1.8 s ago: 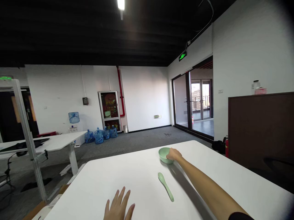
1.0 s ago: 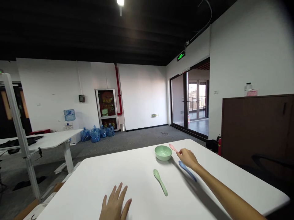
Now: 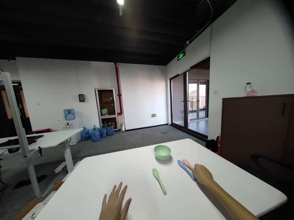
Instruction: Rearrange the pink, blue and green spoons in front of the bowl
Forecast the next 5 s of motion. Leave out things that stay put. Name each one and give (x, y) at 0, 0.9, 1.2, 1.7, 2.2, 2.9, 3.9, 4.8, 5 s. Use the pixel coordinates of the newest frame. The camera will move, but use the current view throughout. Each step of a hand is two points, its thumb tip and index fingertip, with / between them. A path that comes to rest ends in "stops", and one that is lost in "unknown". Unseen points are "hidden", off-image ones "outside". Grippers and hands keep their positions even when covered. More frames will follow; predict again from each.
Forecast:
blue spoon: (187, 170) (184, 167) (184, 167) (174, 171) (175, 171) (177, 173) stops
right hand: (192, 166)/(195, 174) (187, 168)/(185, 166) (189, 170)/(184, 166) (179, 173)/(179, 177) (178, 173)/(179, 177) (167, 176)/(168, 164) (168, 180)/(168, 169) (188, 163)/(192, 172) (189, 164)/(192, 172)

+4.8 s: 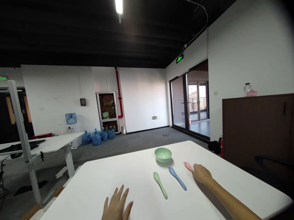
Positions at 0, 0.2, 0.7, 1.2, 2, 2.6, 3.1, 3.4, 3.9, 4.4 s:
pink spoon: (192, 170) (192, 169) (169, 172) (164, 180) stops
green spoon: (161, 185) (161, 185) (161, 185) (161, 185) (159, 182) (165, 174) (188, 171) (189, 171) (189, 171) hidden
right hand: (190, 166)/(194, 175) (190, 167)/(194, 175) (171, 172)/(174, 180) (163, 174)/(167, 185) (162, 178)/(163, 180) (167, 173)/(170, 181) (191, 171)/(191, 175) (193, 172)/(193, 176) (192, 172)/(194, 176) (177, 166)/(178, 158)

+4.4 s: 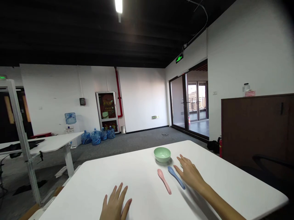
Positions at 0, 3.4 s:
pink spoon: (164, 182) (163, 156)
right hand: (176, 165)/(177, 158) (165, 151)/(168, 155)

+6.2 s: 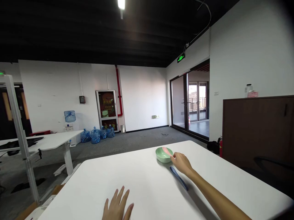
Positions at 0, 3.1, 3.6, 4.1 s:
pink spoon: (170, 155) (184, 177) (184, 177) hidden
blue spoon: (179, 178) (165, 178) (165, 178) (167, 181)
right hand: (173, 156)/(174, 160) (171, 179)/(169, 183) (170, 180)/(170, 184) (171, 171)/(171, 170)

